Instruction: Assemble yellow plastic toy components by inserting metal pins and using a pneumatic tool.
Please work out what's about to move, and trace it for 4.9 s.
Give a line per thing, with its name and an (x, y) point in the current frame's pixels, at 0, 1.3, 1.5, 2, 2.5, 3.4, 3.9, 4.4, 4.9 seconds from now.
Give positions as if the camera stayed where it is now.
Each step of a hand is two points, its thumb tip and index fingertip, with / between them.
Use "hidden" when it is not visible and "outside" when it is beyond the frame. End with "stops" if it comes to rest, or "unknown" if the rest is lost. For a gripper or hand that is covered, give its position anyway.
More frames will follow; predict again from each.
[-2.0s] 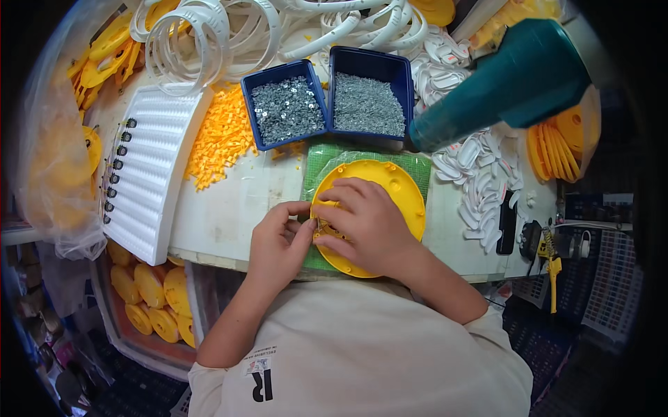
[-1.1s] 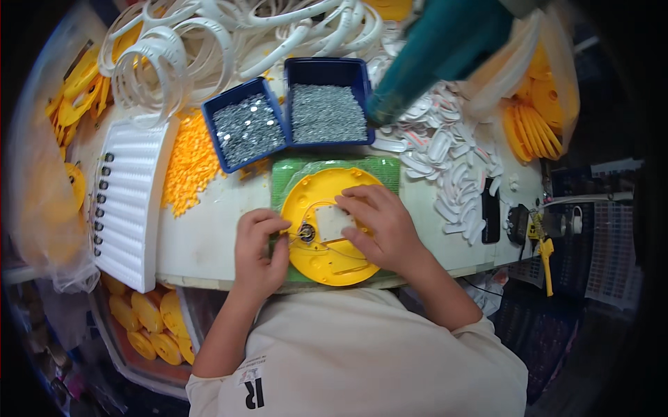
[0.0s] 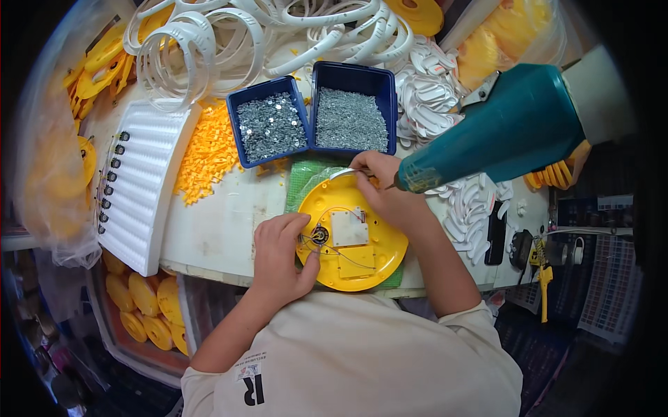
yellow cover disc with center hole: (415, 13) (415, 13) (415, 13) outside (321, 55) (265, 205) (320, 211) (302, 243) (308, 247)
white plastic ring: hidden hidden hidden hidden hidden (493, 66) (348, 220) (321, 268) (312, 253)
left hand: (310, 251)/(305, 218) (295, 235)/(288, 205) (295, 236)/(290, 206) (300, 236)/(296, 213) (255, 170)/(228, 133) (210, 231)/(219, 186) (279, 265)/(262, 197) (260, 269)/(252, 212) (196, 265)/(247, 209)
right hand: (361, 174)/(360, 166) (425, 106)/(427, 100) (432, 44)/(435, 36) (417, 5)/(423, 3) (323, 12)/(310, 23) (559, 94)/(540, 83) (430, 211)/(405, 216) (373, 223)/(382, 213) (382, 217)/(384, 200)

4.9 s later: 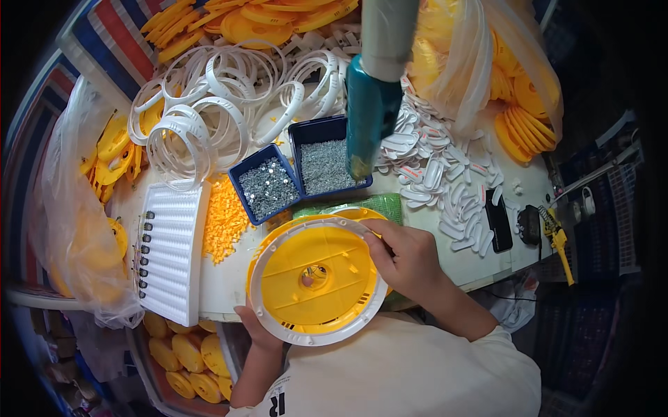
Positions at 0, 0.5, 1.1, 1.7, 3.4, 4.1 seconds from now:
yellow round toy base with battery compartment: (360, 216) (360, 216) (360, 216) (360, 216) (344, 269) (348, 267)
yellow cover disc with center hole: (313, 275) (311, 272) (314, 277) (294, 241) (336, 264) (340, 266)
white plastic ring: (319, 280) (317, 278) (316, 278) (294, 240) hidden hidden
left hand: (228, 305)/(264, 258) (219, 311)/(257, 252) (271, 303)/(266, 259) (232, 255)/(244, 242) (310, 270)/(312, 247) (340, 267)/(320, 247)
right hand: (369, 237)/(366, 223) (369, 237)/(362, 221) (367, 238)/(363, 224) (339, 282)/(328, 260) (370, 268)/(360, 249) (379, 273)/(367, 258)

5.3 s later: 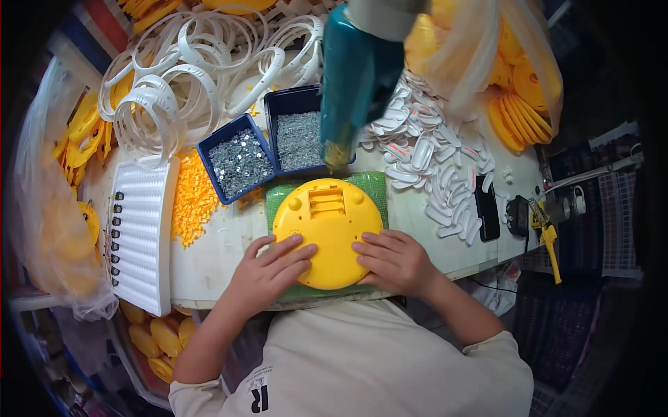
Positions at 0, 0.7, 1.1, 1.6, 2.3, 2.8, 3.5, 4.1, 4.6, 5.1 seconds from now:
left hand: (294, 277)/(303, 264) (301, 263)/(292, 214) (310, 256)/(290, 184) (441, 298)/(482, 270) (190, 143)/(175, 121) (281, 130)/(280, 114) (295, 154)/(289, 149) (288, 244)/(289, 237) (291, 256)/(294, 249) (302, 262)/(305, 252)
right hand: (367, 270)/(363, 260) (399, 199)/(399, 197) (329, 266)/(309, 238) (426, 71)/(424, 65) (354, 328)/(337, 302) (299, 322)/(278, 314) (324, 144)/(327, 138) (352, 154)/(350, 147) (356, 223)/(356, 215) (354, 197)/(351, 184)

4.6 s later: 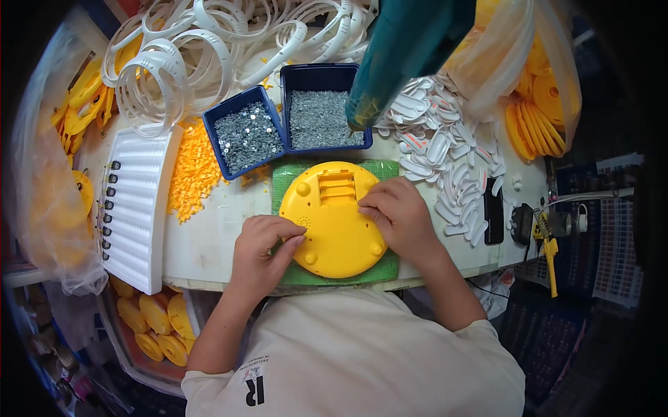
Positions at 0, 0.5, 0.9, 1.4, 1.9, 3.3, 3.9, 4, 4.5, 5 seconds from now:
left hand: (294, 240)/(298, 232) (305, 247)/(310, 237) (299, 236)/(304, 222) (305, 129)/(306, 121) (313, 134)/(301, 127) (306, 171)/(302, 168) (296, 176)/(302, 163) (295, 149)/(299, 137) (300, 130)/(298, 123) (298, 130)/(295, 124)
right hand: (365, 212)/(366, 202) (366, 184)/(365, 170) (333, 127)/(335, 120) (361, 133)/(359, 126) (366, 165)/(366, 161) (340, 128)/(342, 122) (391, 170)/(395, 166) (397, 184)/(400, 180) (394, 215)/(393, 211) (373, 150)/(372, 144)

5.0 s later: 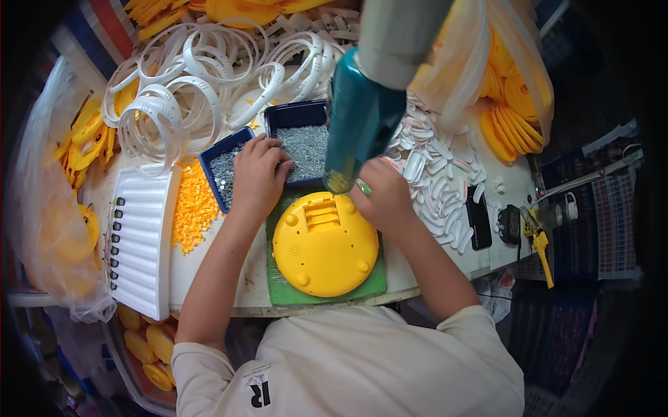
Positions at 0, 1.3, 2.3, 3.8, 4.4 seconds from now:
teal power screwdriver: (361, 117) (361, 117) (361, 117) (438, 167) (408, 212)
left hand: (286, 165)/(283, 160) (273, 251)/(275, 242) (292, 164)/(287, 158) (306, 285)/(299, 268) (319, 228)/(304, 194)
right hand: (353, 177)/(352, 171) (373, 210)/(377, 209) (367, 286)/(366, 281) (466, 187)/(366, 166) (426, 222)/(352, 202)

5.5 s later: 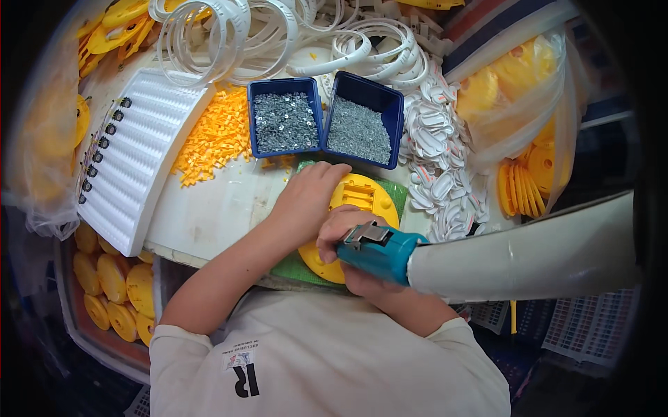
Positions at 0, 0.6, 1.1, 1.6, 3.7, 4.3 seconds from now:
yellow round toy base with battery compartment: (348, 226) (346, 230) (348, 232) (347, 229) (334, 228) (334, 228)
teal power screwdriver: (382, 252) (428, 176) (379, 202) (426, 148) (449, 241) (434, 228)
left hand: (348, 207)/(347, 169) (325, 221)/(307, 176) (326, 222)/(311, 176) (341, 201)/(338, 160) (388, 250)/(394, 225) (387, 252)/(391, 226)
right hand: (372, 251)/(325, 239) (464, 192)/(359, 137) (385, 229)/(299, 191) (462, 161)/(379, 113) (492, 259)/(442, 205) (473, 244)/(423, 199)

